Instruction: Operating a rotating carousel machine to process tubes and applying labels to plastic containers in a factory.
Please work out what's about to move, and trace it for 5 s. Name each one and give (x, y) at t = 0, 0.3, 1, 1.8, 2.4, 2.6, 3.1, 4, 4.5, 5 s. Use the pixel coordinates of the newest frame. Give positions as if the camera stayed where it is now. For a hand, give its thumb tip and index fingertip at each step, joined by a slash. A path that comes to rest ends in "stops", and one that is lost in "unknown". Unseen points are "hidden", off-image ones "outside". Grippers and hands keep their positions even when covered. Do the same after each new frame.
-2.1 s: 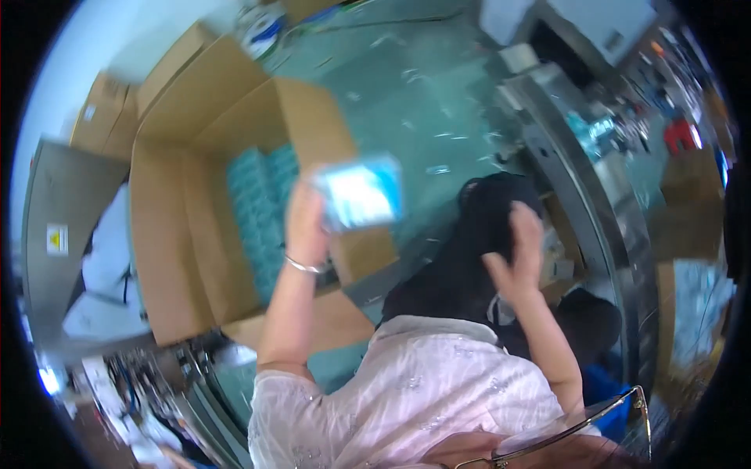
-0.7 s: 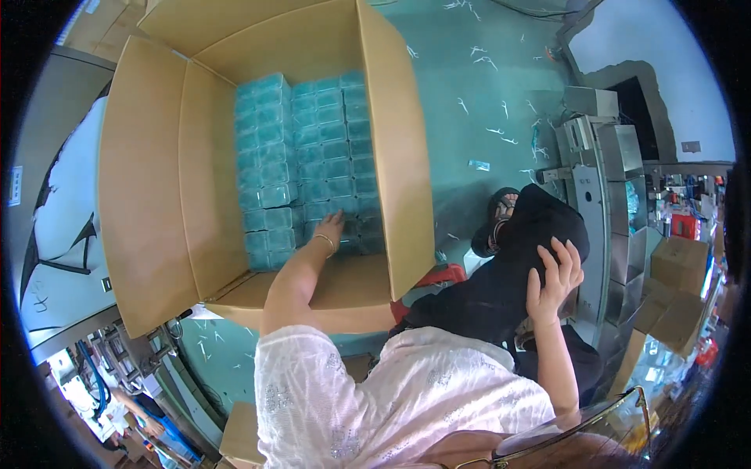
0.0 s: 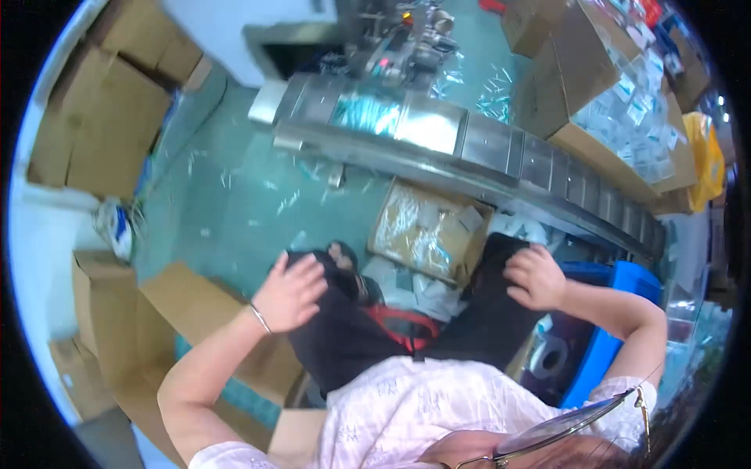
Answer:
left hand: (313, 308)/(322, 286) (323, 276)/(334, 264) (138, 215)/(140, 217) unknown
right hand: (515, 293)/(512, 275) (523, 283)/(518, 274) outside unknown

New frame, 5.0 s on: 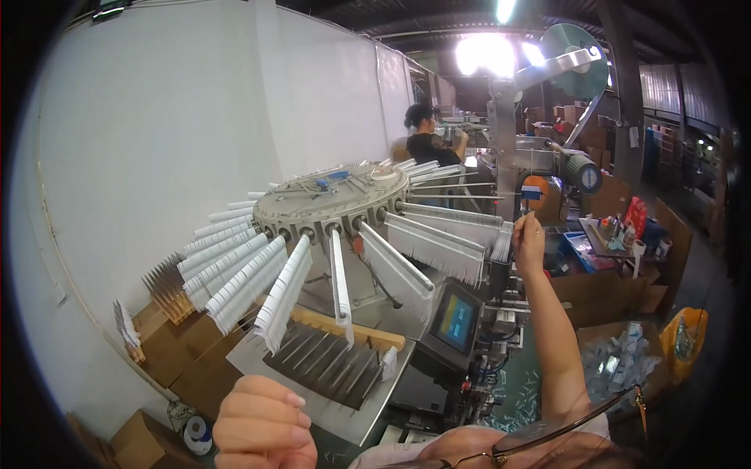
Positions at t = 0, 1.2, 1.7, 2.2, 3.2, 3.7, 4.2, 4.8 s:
long metal transfer rod: (458, 213) (468, 216) (499, 221) (503, 224) (558, 323) (414, 430) (342, 428) (345, 420)
left hand: outside/(289, 443) (344, 435)/(341, 423) (364, 417)/(367, 411) (371, 410)/(375, 405) (365, 416)/(369, 408) (379, 363)/(388, 357) (402, 368)/(409, 362) (404, 371)/(413, 360)
right hand: (533, 212)/(520, 230) (530, 211)/(517, 227) (566, 213)/(552, 226) (567, 217)/(554, 230) (622, 346)/(610, 348) outside outside outside/(350, 468)

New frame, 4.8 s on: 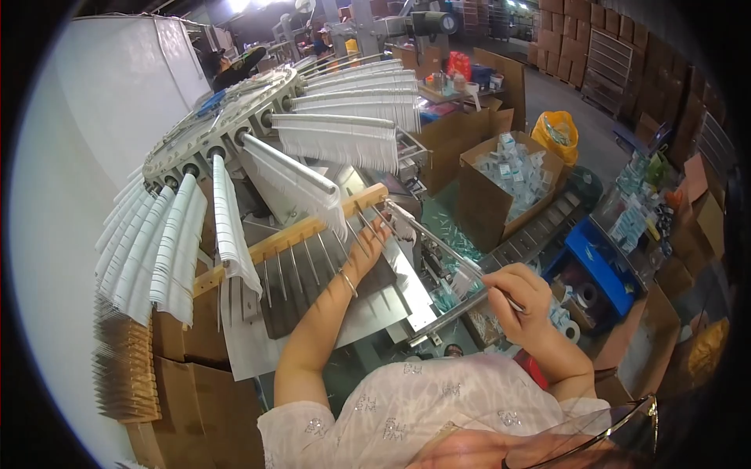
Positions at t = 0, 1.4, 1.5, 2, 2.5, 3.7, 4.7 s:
long metal transfer rod: (446, 250) (329, 308) (310, 292) stops
wooden rack with metal pins: (293, 240) (293, 240) (293, 240) (293, 240) (293, 240) (284, 243) (193, 402)
row of white floss picks: hidden (334, 316) (316, 306) (319, 299) stops
left hand: (388, 233)/(387, 219) (285, 327)/(285, 317) (276, 313)/(272, 305) (286, 333)/(274, 322) (374, 293)/(364, 286) (215, 359)/(209, 352) (268, 445)/(258, 442)
right hand: (498, 287)/(493, 279) (372, 308)/(371, 302) (352, 286)/(350, 275) (426, 232)/(427, 231) (403, 91)/(399, 89) (410, 219)/(407, 186) (249, 343)/(216, 329)

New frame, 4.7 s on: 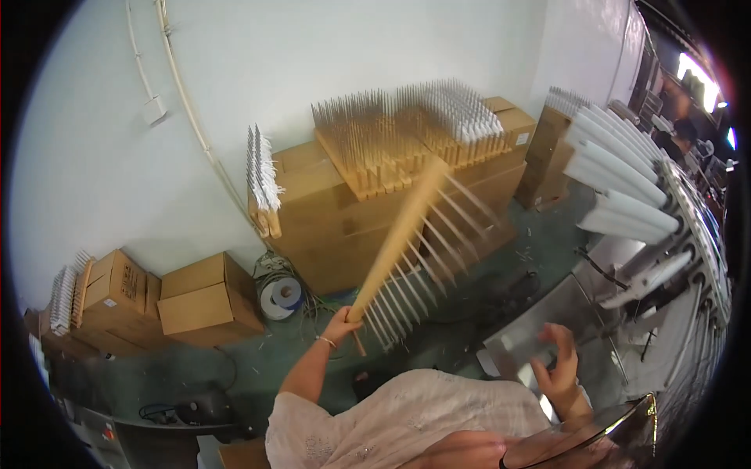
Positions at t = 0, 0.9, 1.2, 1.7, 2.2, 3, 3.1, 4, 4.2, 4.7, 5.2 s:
wooden rack with metal pins: (399, 240) (330, 163) (330, 163) (330, 163) (330, 163) hidden hidden hidden hidden hidden hidden
wooden rack with metal pins: (269, 188) (265, 181) (279, 180) (285, 181) (291, 202) (348, 241) (392, 258) (591, 361) (597, 361) (611, 342) (594, 348)
left hand: (364, 324)/(363, 311) (352, 229)/(352, 226) (322, 250)/(329, 250) (281, 230)/(289, 233) (277, 250)/(290, 250) (297, 284)/(303, 287) (317, 280)/(323, 281) (521, 239)/(525, 240) (532, 235)/(539, 236) (557, 233)/(568, 237) (560, 251)/(566, 251)
right hand: (537, 360)/(552, 326) (284, 231)/(282, 219) (305, 224)/(306, 221) (305, 225)/(311, 223) (313, 272)/(319, 270) (396, 196)/(399, 182) (451, 257)/(468, 254) (611, 461)/outside (611, 463)/outside (635, 452)/(626, 467) (609, 458)/(609, 467)

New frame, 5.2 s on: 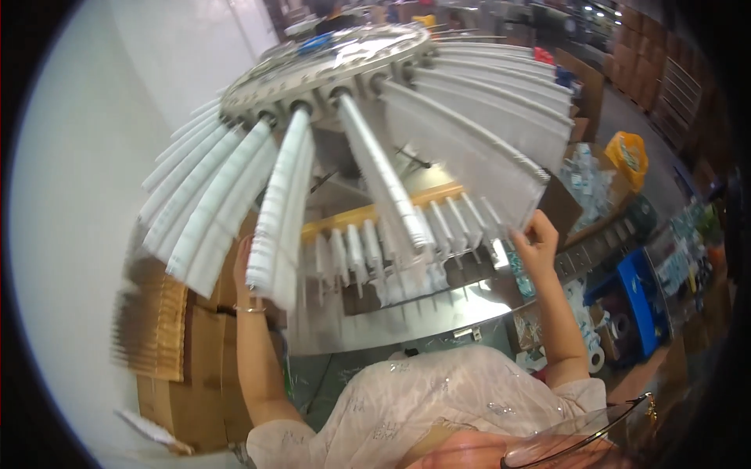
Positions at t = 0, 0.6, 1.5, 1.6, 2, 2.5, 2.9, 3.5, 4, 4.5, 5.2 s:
long metal transfer rod: (407, 272) (405, 287) (363, 340) (355, 344) (337, 333) (358, 337) (351, 324) (367, 346) (388, 350) (433, 404) (485, 381)
wooden rack with metal pins: (370, 229) (388, 211) stops
row of white floss picks: (411, 283) (406, 301) (375, 414) (359, 412) (337, 382) (356, 378) (344, 348) (358, 360) (372, 362) (415, 411) (466, 397)
left hand: (251, 244)/(259, 234) (328, 315)/(324, 304) (321, 256)/(323, 250) (325, 248)/(328, 248) (336, 245)/(342, 247) (351, 267)/(352, 242) (356, 267)/(354, 234) (350, 259)/(355, 247) (357, 290)/(370, 271) (379, 323)/(399, 322) (422, 309)/(438, 297)
right hand: (513, 229)/(528, 228) (451, 286)/(461, 281) (396, 449)/(396, 440) (385, 455)/(385, 445) (367, 422)/(362, 413) (393, 435)/(388, 429) (383, 400)/(381, 390) (410, 438)/(404, 424) (431, 439)/(423, 428) outside/(488, 466) (564, 436)/(549, 428)

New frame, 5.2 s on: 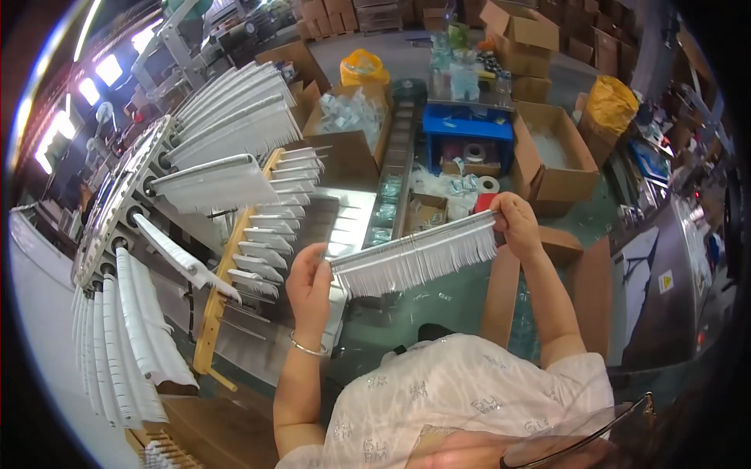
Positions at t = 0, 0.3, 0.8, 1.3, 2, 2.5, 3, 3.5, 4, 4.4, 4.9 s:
long metal transfer rod: (412, 239) (404, 195) (388, 106) (360, 92) (362, 113) (355, 101) (352, 108) (299, 103) (231, 78) (204, 95) (187, 117)
row of white floss picks: (415, 257) (409, 206) (393, 110) (364, 96) (368, 116) (359, 104) (357, 114) (303, 108) (235, 84) (206, 104) (191, 124)
left hand: (325, 263)/(322, 244) (340, 233)/(337, 220) (338, 137)/(334, 130) (365, 104)/(359, 104) (350, 93)/(346, 97) (307, 122)/(307, 124) (311, 131)/(309, 128) (269, 128)/(269, 130) (207, 100)/(201, 85) (242, 126)/(229, 119) (318, 164)/(314, 163)
right hand: (508, 196)/(495, 209) (469, 142)/(463, 156) (425, 78)/(421, 84) (405, 68)/(399, 67) (397, 84)/(391, 83) (394, 77)/(388, 77) (386, 83)/(382, 82) (323, 76)/(319, 78) (261, 59)/(255, 61) (226, 69)/(224, 74) (212, 79)/(213, 86)

